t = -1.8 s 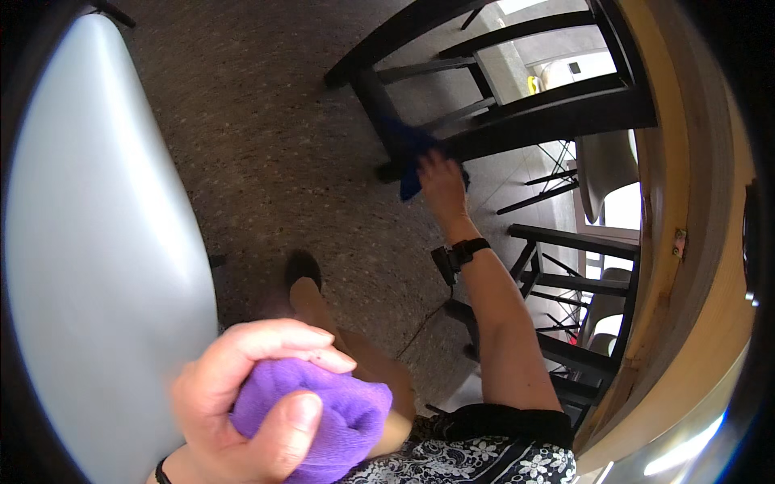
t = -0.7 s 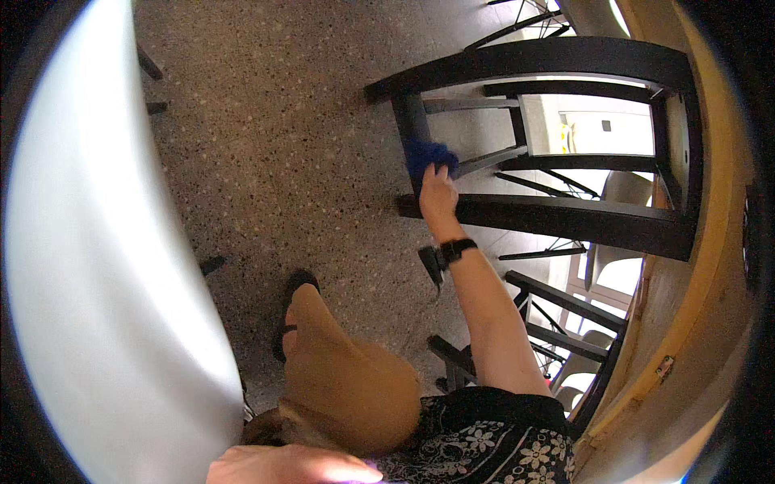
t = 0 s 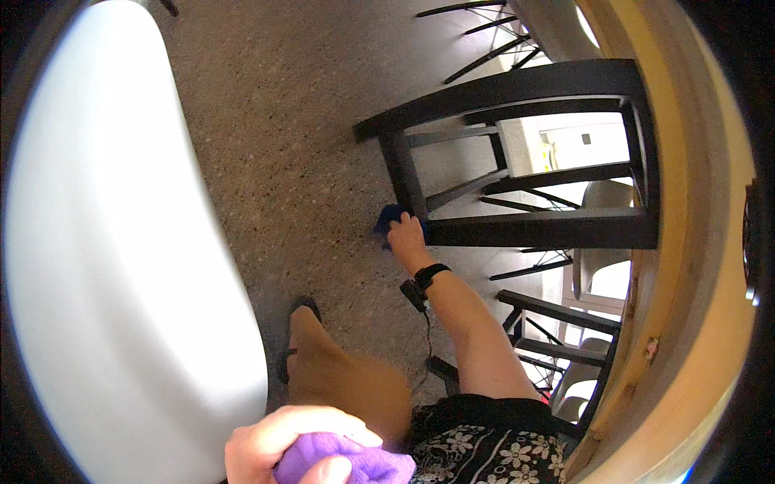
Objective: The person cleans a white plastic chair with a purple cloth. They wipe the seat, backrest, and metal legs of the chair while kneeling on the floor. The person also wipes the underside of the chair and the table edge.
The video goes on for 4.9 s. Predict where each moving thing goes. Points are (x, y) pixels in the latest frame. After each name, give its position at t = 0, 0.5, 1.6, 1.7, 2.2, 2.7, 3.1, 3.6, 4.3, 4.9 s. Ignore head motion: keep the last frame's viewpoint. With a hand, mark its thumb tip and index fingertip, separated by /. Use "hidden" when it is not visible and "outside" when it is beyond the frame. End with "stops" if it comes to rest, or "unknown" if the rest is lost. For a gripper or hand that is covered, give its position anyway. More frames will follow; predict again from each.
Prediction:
blue cloth: (391, 223) (527, 44) (388, 100) (423, 83) (417, 132) (472, 219) (469, 189) (424, 248) (483, 264) (451, 355)
purple cloth: (345, 463) (355, 460) (349, 433) (348, 429) (363, 465) (346, 414) (338, 382) (328, 408) (328, 450) (365, 422)
left hand: (332, 454)/(356, 429) (358, 476)/(367, 439) (351, 453)/(364, 410) (345, 441)/(355, 406) (343, 442)/(365, 417) (368, 438)/(366, 406) (334, 393)/(336, 376) (311, 384)/(301, 381) (326, 402)/(336, 394) (380, 397)/(366, 349)
right hand: (399, 241)/(398, 237) (520, 74)/(518, 55) (405, 98)/(408, 96) (446, 82)/(450, 84) (431, 153)/(430, 143) (473, 246)/(477, 233) (463, 199)/(464, 182) (438, 242)/(431, 234) (482, 267)/(475, 253) (458, 308)/(439, 260)

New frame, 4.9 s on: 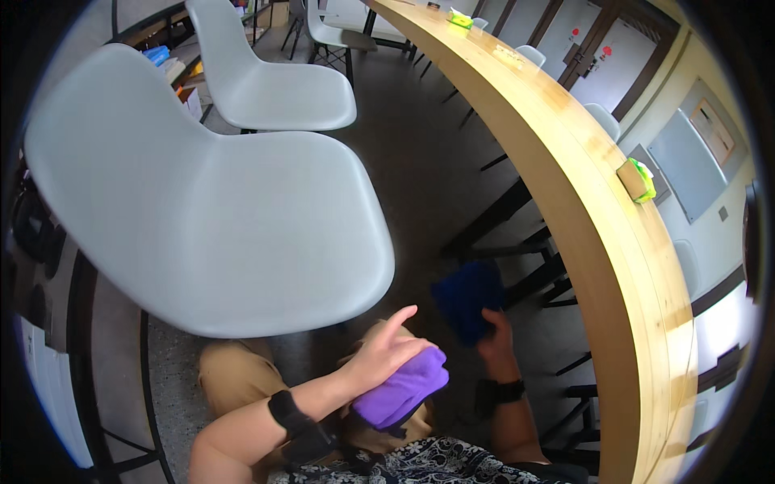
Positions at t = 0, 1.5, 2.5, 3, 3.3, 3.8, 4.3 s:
blue cloth: (469, 300) (441, 323) (413, 93) (333, 36) (333, 36) (333, 36) hidden
purple cloth: (402, 387) (359, 345) (335, 328) (339, 331) (336, 308) (347, 323) (377, 318)
left hand: (418, 342)/(416, 314) (364, 288)/(382, 284) (332, 279)/(346, 271) (336, 281)/(352, 277) (315, 259)/(340, 265) (326, 314)/(332, 267) (294, 339)/(283, 283)
right hand: (487, 308)/(476, 289) (452, 320)/(442, 317) (430, 117)/(421, 125) (413, 227)/(406, 216) (431, 278)/(417, 272) (357, 339)/(344, 317) (383, 325)/(370, 320)

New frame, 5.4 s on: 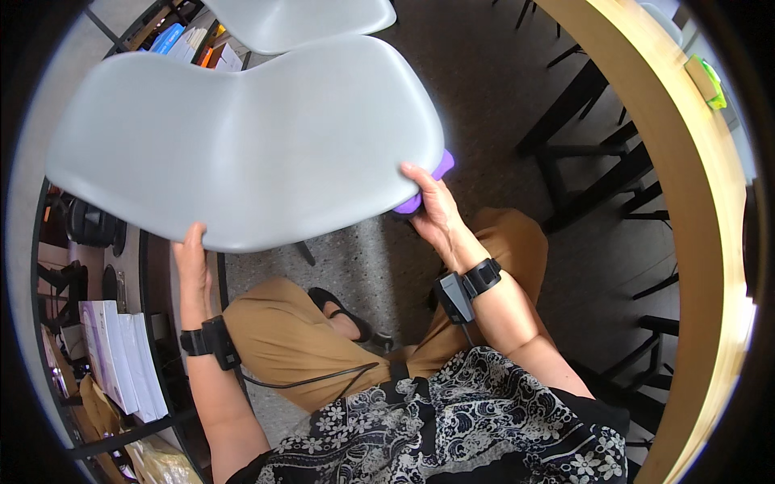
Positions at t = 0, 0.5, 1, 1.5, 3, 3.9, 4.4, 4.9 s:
purple cloth: (430, 181) (379, 173) (416, 176) (439, 138) (360, 122) (369, 104) (398, 126) (403, 141)
white plastic chair with black legs: (248, 151) (228, 167) (253, 159) (275, 124) (294, 90) (298, 83) stops
left hand: (200, 223)/(193, 208) (170, 243)/(167, 231) (159, 218)/(153, 208) (182, 144)/(190, 154) (289, 178)/(286, 186) (287, 173)/(284, 178) stops
right hand: (405, 164)/(397, 156) (347, 166)/(342, 159) (401, 137)/(393, 130) (431, 99)/(426, 99) (367, 141)/(367, 106) (382, 140)/(367, 108) (385, 156)/(400, 146) (401, 177)/(400, 150)

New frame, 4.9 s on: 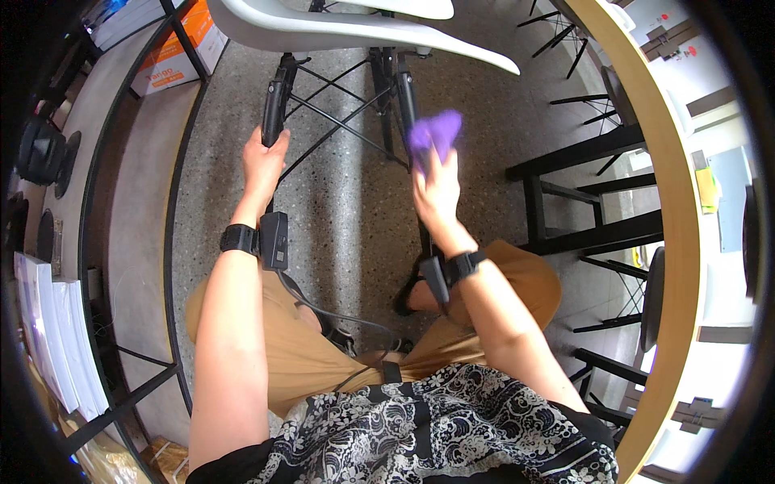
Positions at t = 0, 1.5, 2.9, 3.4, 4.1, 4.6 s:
purple cloth: (434, 136) (371, 109) (305, 163) (404, 195) (429, 185) (436, 195)
white plastic chair with black legs: (333, 31) (344, 38) (345, 39) (345, 30) (341, 26) (354, 29)
right hand: (420, 173)/(428, 144) (365, 141)/(370, 110) (315, 202)/(300, 179) (405, 216)/(404, 187) (437, 206)/(432, 187) (427, 202)/(434, 184)

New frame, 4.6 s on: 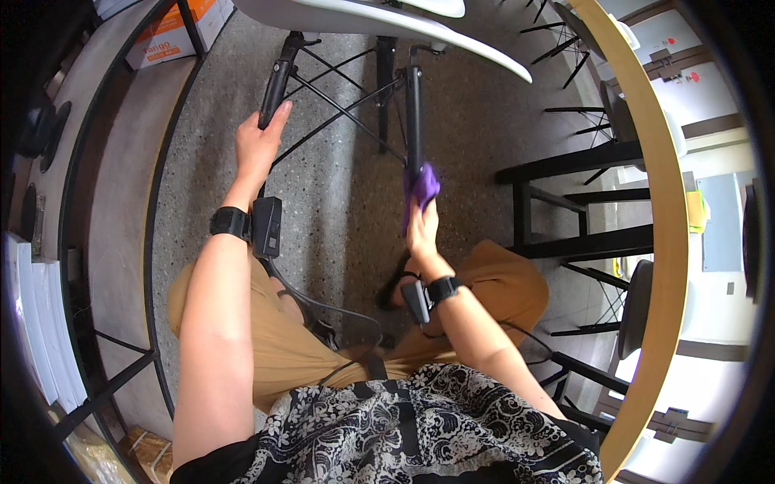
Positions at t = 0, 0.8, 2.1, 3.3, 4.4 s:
purple cloth: (423, 189) (418, 193) (421, 192) (422, 201) (417, 129)
right hand: (413, 196)/(420, 178) (414, 202)/(427, 181) (432, 181)/(419, 178) (416, 202)/(427, 183) (410, 141)/(434, 111)

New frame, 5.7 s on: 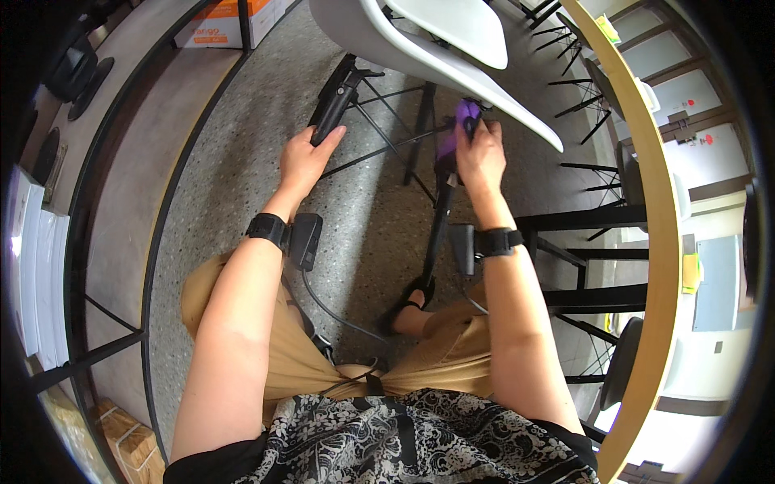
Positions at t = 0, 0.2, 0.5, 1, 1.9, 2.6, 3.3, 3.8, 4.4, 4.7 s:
purple cloth: (464, 125) (463, 127) (408, 113) (362, 117) (422, 138) (406, 157) (394, 165) (370, 165) (363, 161) (333, 138)
white plastic chair with black legs: (406, 54) (406, 60) (406, 55) (413, 60) (408, 58) (410, 56) (419, 53) (425, 51) (413, 67) (419, 64)
left hand: (342, 132)/(329, 142) (343, 135)/(329, 144) (341, 131)/(328, 141) (345, 136)/(331, 142) (335, 125)/(327, 147) (339, 125)/(332, 144) (342, 125)/(332, 142) (344, 122)/(337, 138) (335, 132)/(334, 153) (306, 120)/(341, 135)
right hand: (461, 127)/(475, 119) (462, 136)/(475, 121) (410, 128)/(419, 95) (375, 145)/(366, 103) (431, 153)/(417, 122) (408, 185)/(415, 149) (382, 177)/(377, 145) (363, 179)/(354, 155) (377, 171)/(376, 140) (345, 169)/(329, 134)

